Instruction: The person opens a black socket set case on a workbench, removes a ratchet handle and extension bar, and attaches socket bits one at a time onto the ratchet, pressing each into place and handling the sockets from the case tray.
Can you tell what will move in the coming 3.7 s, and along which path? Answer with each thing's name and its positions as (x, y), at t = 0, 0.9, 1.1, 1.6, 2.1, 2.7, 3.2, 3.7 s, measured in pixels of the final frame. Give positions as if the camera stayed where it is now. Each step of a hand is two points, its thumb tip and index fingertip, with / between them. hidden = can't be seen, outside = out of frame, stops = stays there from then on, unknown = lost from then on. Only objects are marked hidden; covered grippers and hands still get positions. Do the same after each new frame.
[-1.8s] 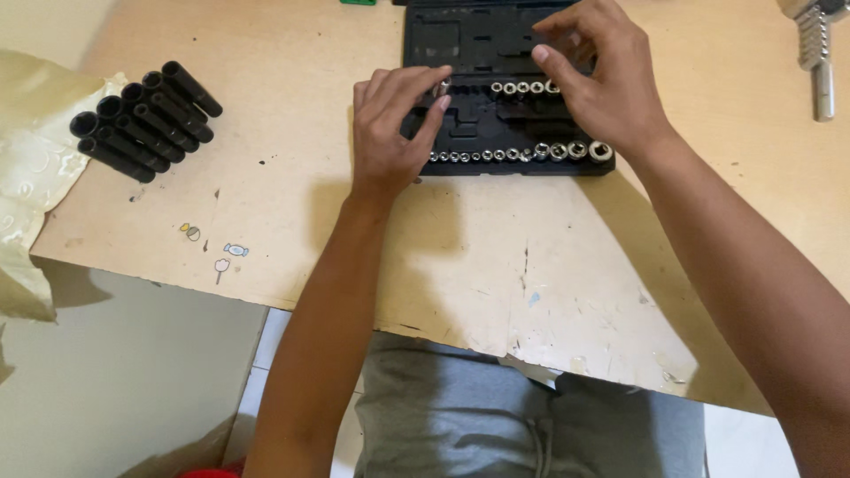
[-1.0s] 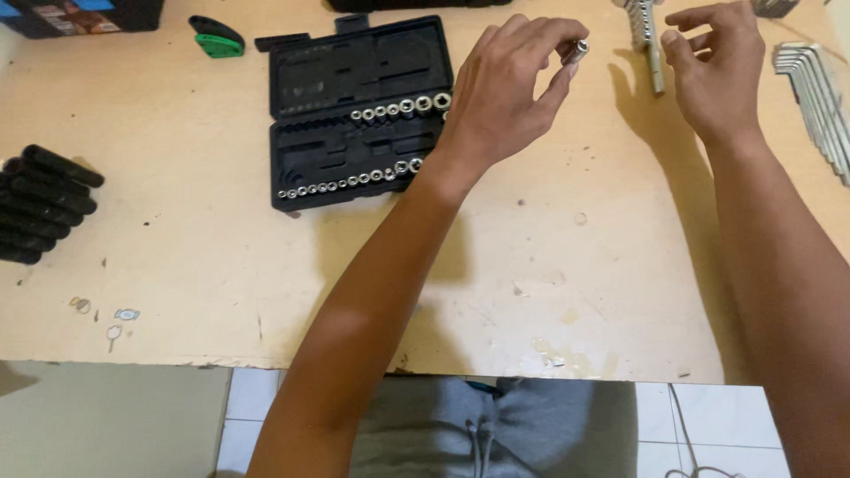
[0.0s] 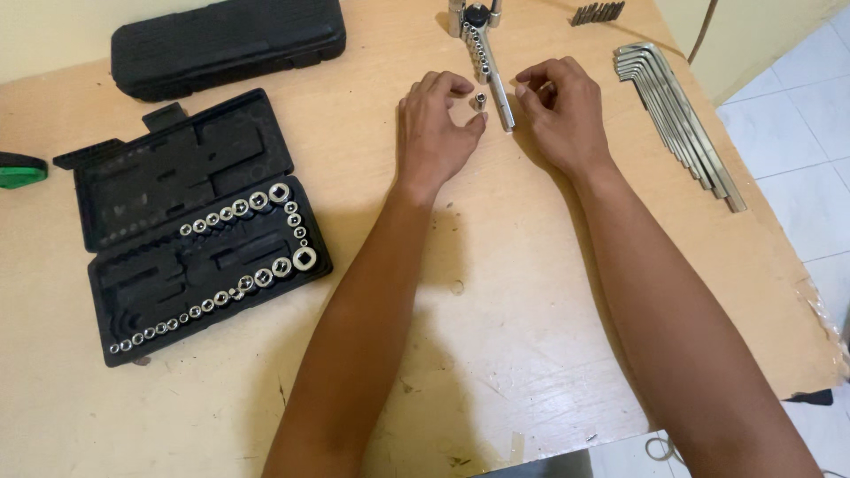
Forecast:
small chrome socket: (479, 101) (486, 87) (485, 85) (483, 85) (485, 84) stops
left hand: (480, 119)/(469, 97) (478, 131)/(482, 107) (479, 134)/(481, 102) (478, 135)/(479, 95) (480, 134)/(479, 99) (462, 132)/(466, 108) (311, 161)/(308, 135) (86, 255)/(82, 228)
right hand: (521, 90)/(523, 82) (517, 92)/(518, 82) (516, 94)/(518, 82) (515, 96)/(516, 85) (514, 96)/(515, 85) (515, 92)/(515, 80) (404, 113)/(395, 108) (182, 213)/(171, 192)

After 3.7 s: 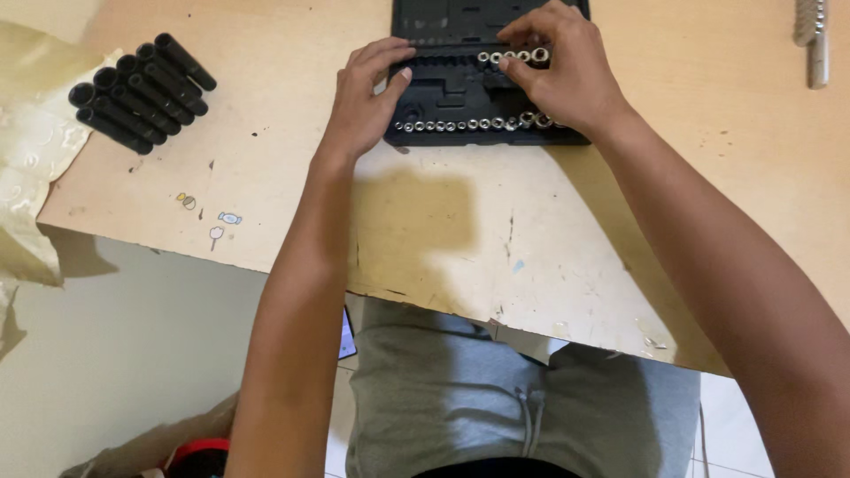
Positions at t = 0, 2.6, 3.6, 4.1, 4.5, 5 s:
small chrome socket: (483, 57) hidden (796, 61) (799, 60) (805, 51) (808, 43)
left hand: (409, 73)/(415, 50) (556, 27)/(533, 22) (804, 67)/(810, 48) (788, 81)/(780, 70) (774, 87)/(793, 68) (765, 87)/(798, 60)

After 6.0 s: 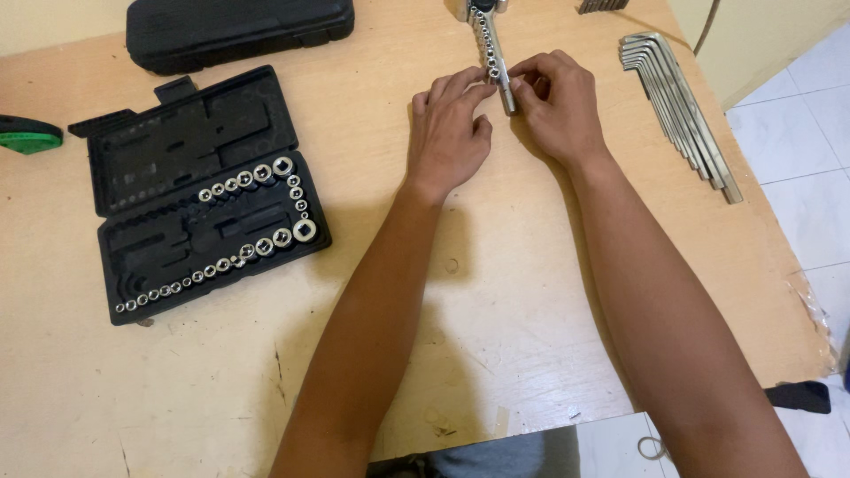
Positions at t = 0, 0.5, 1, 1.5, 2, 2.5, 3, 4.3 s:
small chrome socket: (205, 195) (205, 195) (205, 195) (205, 195) (202, 177) (163, 176) (122, 212) (487, 113)
left hand: (481, 125)/(492, 88) (476, 118)/(487, 91) (409, 107)/(414, 84) (136, 200)/(127, 172) (126, 230)/(107, 191) (122, 238)/(82, 198) (125, 240)/(72, 208) (491, 126)/(486, 109)
right hand: (515, 83)/(512, 74) (514, 82)/(515, 70) (467, 97)/(460, 86) (261, 177)/(253, 162) (221, 177)/(212, 164) (188, 170)/(187, 164) (154, 193)/(145, 185) (528, 84)/(528, 81)

